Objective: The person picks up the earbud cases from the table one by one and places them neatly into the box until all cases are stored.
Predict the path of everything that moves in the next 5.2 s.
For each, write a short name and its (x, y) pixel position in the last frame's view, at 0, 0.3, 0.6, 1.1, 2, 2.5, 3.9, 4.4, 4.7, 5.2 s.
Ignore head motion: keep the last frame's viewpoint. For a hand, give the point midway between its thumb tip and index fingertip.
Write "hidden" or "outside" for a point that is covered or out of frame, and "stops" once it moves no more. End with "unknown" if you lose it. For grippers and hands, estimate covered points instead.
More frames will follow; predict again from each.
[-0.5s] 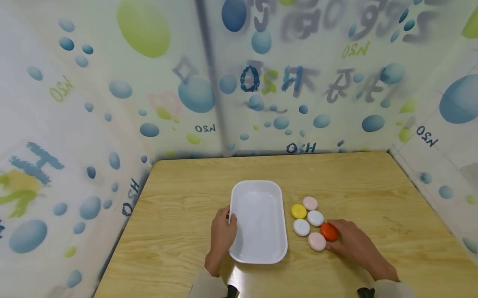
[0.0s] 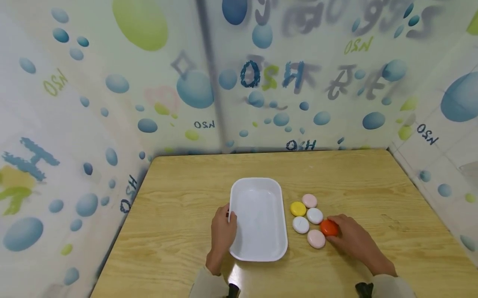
red-orange earbud case: (329, 228) (328, 218) (318, 208) (295, 194) (260, 198) (254, 205) (255, 213) stops
right hand: (323, 230) (322, 219) (314, 210) (290, 196) (255, 200) (249, 207) (270, 192) (300, 193) (305, 197) (304, 198)

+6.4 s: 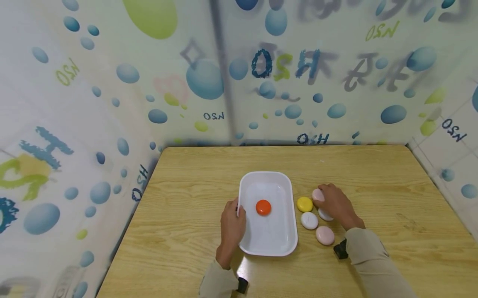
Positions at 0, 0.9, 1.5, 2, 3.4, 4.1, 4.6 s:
pink earbud case: (318, 195) (302, 183) (284, 182) (273, 184) (267, 191) stops
right hand: (312, 194) (296, 181) (278, 182) (267, 184) (261, 192) (261, 191) (279, 183)

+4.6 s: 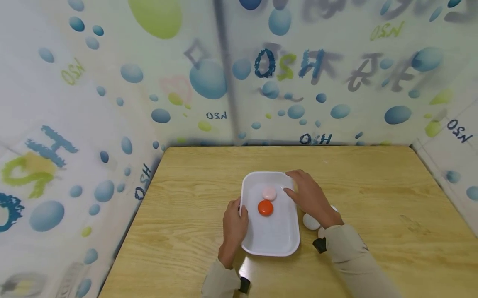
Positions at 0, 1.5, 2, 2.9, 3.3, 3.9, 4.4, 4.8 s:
yellow earbud case: hidden (304, 203) (305, 200) (296, 191) (287, 194) (271, 205) (266, 216) (264, 223)
right hand: (281, 183) (299, 204) (301, 200) (289, 189) (279, 195) (264, 207) (258, 218) (258, 225)

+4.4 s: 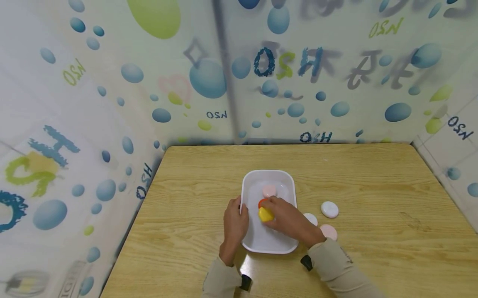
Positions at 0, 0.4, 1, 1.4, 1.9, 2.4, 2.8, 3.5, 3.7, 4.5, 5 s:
white earbud case: (329, 209) (329, 209) (329, 209) (329, 209) (329, 209) (329, 209) (329, 207) (330, 208) (330, 208) (323, 201) (308, 195)
right hand: (259, 216) (258, 223) (259, 216) (270, 201) (294, 191) (313, 194) (321, 202) (321, 209) (321, 208) (316, 200) (302, 196)

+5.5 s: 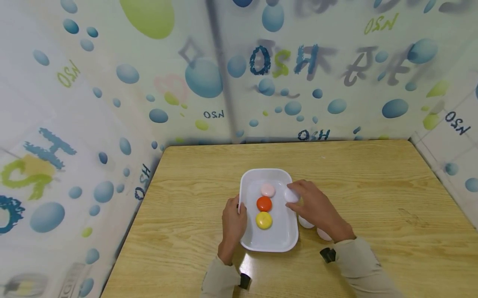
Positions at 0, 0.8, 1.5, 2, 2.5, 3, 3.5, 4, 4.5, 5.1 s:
white earbud case: (291, 195) (280, 205) (276, 210) (276, 211) stops
right hand: (283, 197) (271, 207) (268, 211) (269, 212) (268, 209) (281, 197) (298, 201) (300, 214) stops

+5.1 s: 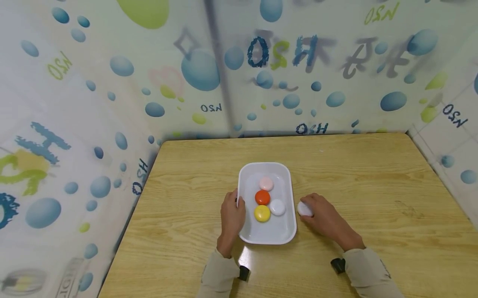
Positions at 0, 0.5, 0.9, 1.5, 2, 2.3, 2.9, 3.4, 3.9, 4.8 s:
white earbud case: (305, 209) (299, 191) (287, 185) (273, 187) (271, 189) (271, 191) (277, 192) stops
right hand: (298, 209) (293, 191) (280, 186) (265, 190) (265, 190) (265, 193) (261, 189) (281, 184) (308, 210) (314, 226)

